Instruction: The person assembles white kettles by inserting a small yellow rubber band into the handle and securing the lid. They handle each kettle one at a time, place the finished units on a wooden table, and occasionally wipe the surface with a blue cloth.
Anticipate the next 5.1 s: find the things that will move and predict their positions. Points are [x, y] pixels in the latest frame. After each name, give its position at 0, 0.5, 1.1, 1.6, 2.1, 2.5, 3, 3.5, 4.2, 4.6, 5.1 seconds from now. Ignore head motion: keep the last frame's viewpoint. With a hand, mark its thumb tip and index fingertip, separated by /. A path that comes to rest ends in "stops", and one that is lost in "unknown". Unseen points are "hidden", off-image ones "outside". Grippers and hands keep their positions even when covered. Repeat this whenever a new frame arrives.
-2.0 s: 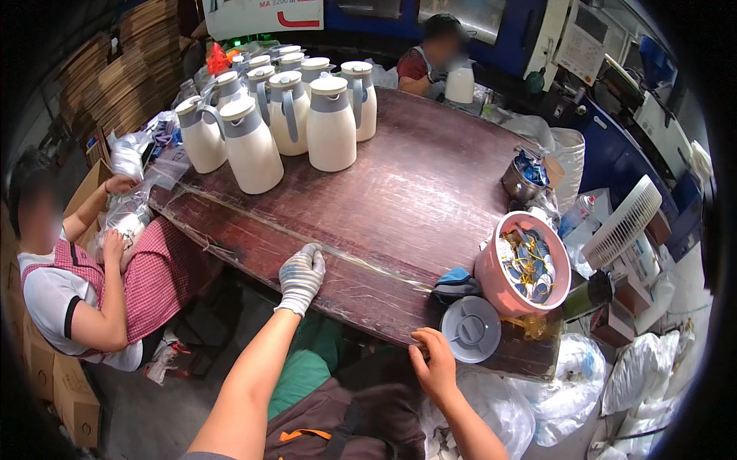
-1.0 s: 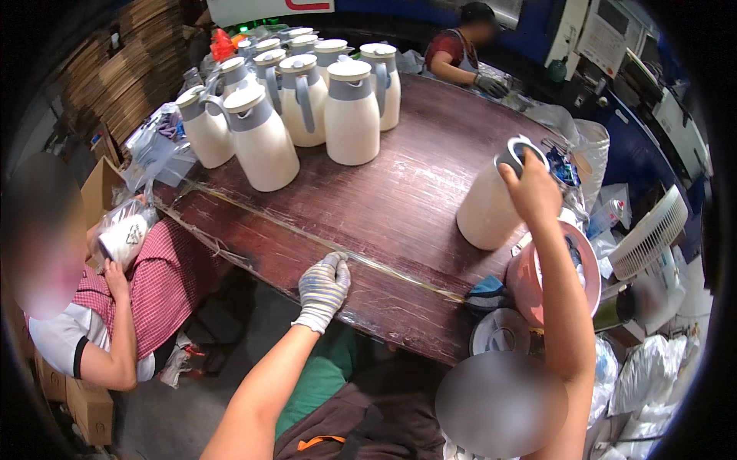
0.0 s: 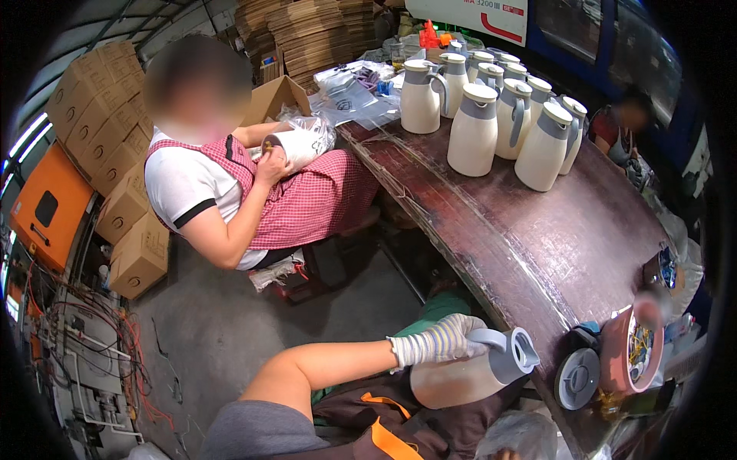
white kettle with grey handle: [472, 370] [468, 382] [498, 381] [474, 376] [461, 382] [476, 383] [490, 378] [469, 383] [513, 371] [523, 361] [495, 366]
white round kettle lid: hidden hidden [558, 423] [505, 404] [504, 408] [512, 407] [531, 390] [503, 409] [544, 330] [549, 325] [532, 331]
round blue tag with yellow band: hidden hidden hidden hidden hidden hidden hidden hidden [646, 327] [667, 311] [492, 375]
left hand: [489, 350]/[491, 342] [492, 359]/[494, 352] [472, 398]/[481, 381] [462, 408]/[471, 389] [489, 373]/[495, 364] [486, 381]/[495, 368] [477, 403]/[491, 392] [488, 358]/[495, 355] [501, 367]/[495, 374] [510, 359]/[500, 374] [481, 367]/[484, 360]
right hand: [495, 454]/[501, 454] [507, 447]/[513, 447] [530, 451]/[557, 436] [473, 408]/[514, 384] [479, 417]/[500, 387] [485, 410]/[512, 388] [509, 390]/[528, 374] [443, 435]/[471, 395] [645, 331]/[644, 327] [666, 320]/[666, 319] [492, 380]/[494, 375]

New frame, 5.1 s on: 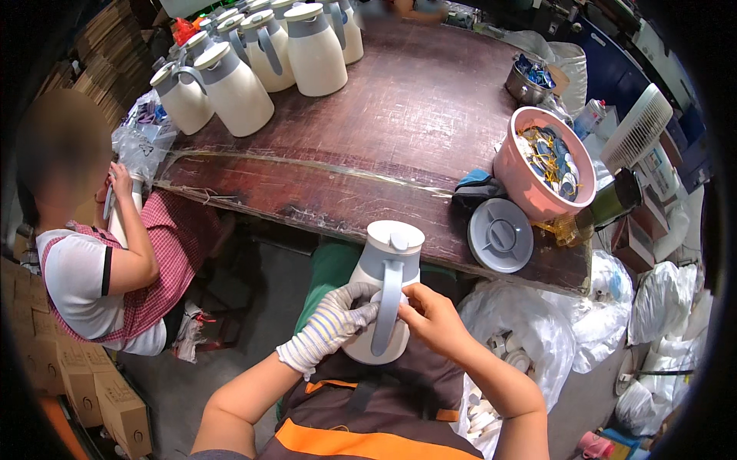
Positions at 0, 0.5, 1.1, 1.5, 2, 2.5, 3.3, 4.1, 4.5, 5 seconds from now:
white kettle with grey handle: [382, 297] [375, 305] [367, 321] [355, 323] [329, 316] [204, 148] [142, 150] stops
white round kettle lid: [395, 236] [381, 247] [382, 264] [373, 266] [329, 254] [176, 111] [114, 129] stops
round blue tag with yellow band: [397, 299] [390, 275] [444, 278] [406, 318] [331, 285] [196, 147] hidden hidden hidden [116, 157]
left hand: [377, 301]/[380, 290] [366, 293]/[368, 280] [360, 299]/[359, 285] [348, 295]/[350, 275] [303, 273]/[297, 257] [182, 141]/[170, 141] [289, 177]/[278, 167] [278, 179]/[278, 176] stops
right hand: [400, 305]/[402, 296] [410, 297]/[395, 266] [446, 283]/[457, 281] [405, 327]/[416, 323] [387, 341]/[390, 324] [415, 328]/[416, 314] [430, 312]/[431, 309] stops

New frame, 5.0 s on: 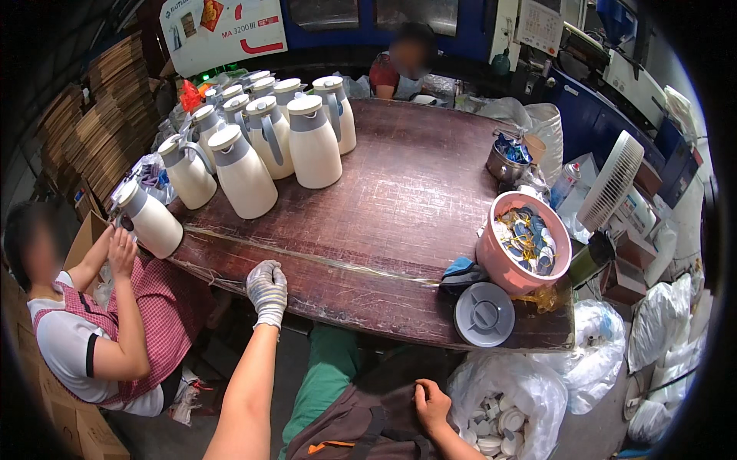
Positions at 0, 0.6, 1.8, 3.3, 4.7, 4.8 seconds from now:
right hand: [420, 386]/[420, 383] [419, 386]/[420, 382] [420, 387]/[421, 383] [425, 384]/[423, 389] [360, 409]/[369, 412] [361, 408]/[370, 412]

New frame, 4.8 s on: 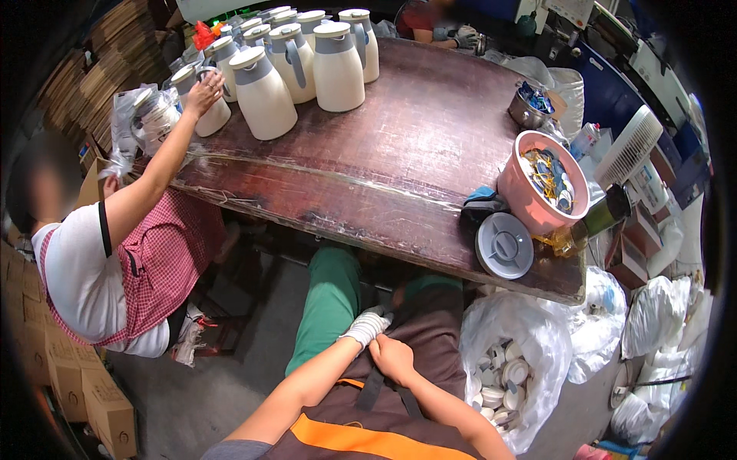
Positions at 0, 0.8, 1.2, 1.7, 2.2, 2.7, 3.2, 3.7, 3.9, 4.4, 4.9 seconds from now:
left hand: [392, 315]/[385, 310] [382, 309]/[380, 306] [369, 304]/[368, 298] [364, 303]/[359, 295] [397, 315]/[397, 305] [397, 318]/[398, 307] [412, 323]/[412, 314] [412, 329]/[413, 319] [408, 329]/[406, 317] [407, 327]/[410, 322] [400, 331]/[412, 324]
right hand: [371, 342]/[379, 346] [369, 336]/[372, 340] [359, 333]/[366, 339] [361, 341]/[365, 346] [368, 362]/[379, 357] [369, 363]/[378, 359] [378, 363]/[388, 362] [374, 370]/[385, 372] [372, 369]/[383, 372] [380, 362]/[381, 369] [383, 360]/[385, 368]

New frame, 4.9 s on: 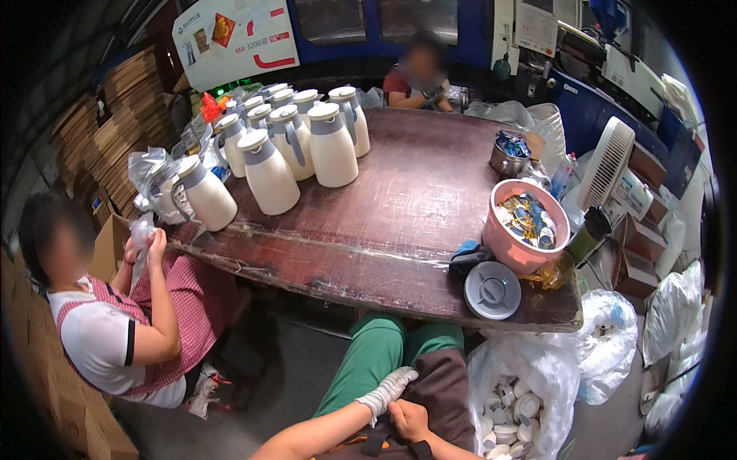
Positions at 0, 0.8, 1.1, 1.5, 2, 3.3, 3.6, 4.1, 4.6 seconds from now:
left hand: [406, 381]/[418, 375] [408, 389]/[417, 386] [414, 386]/[417, 381] [408, 382]/[410, 379] [406, 379]/[408, 378] [414, 379]/[409, 374] [416, 378]/[412, 374] [409, 383]/[410, 377] [405, 378]/[401, 371]
right hand: [389, 406]/[393, 414] [389, 404]/[392, 411] [388, 406]/[391, 413] [384, 405]/[387, 412] [385, 407]/[387, 411] [381, 410]/[390, 412] [381, 410]/[388, 412] [379, 410]/[385, 411] [375, 412]/[385, 414]

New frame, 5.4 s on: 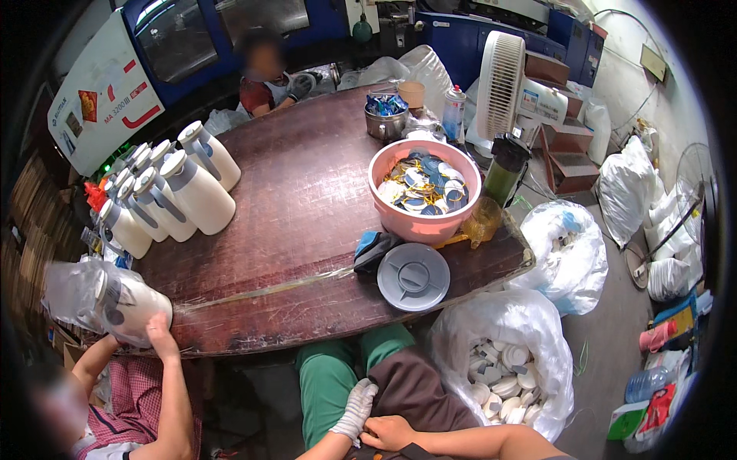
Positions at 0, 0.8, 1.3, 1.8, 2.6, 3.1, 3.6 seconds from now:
left hand: [376, 386]/[371, 377] [371, 386]/[367, 379] [369, 386]/[364, 379] [389, 379]/[385, 373] [396, 360]/[396, 357] [396, 355]/[395, 350] [394, 359]/[393, 356]
right hand: [359, 436]/[369, 431] [359, 435]/[371, 430] [360, 434]/[371, 431] [374, 430]/[382, 424] [382, 415]/[382, 413] stops

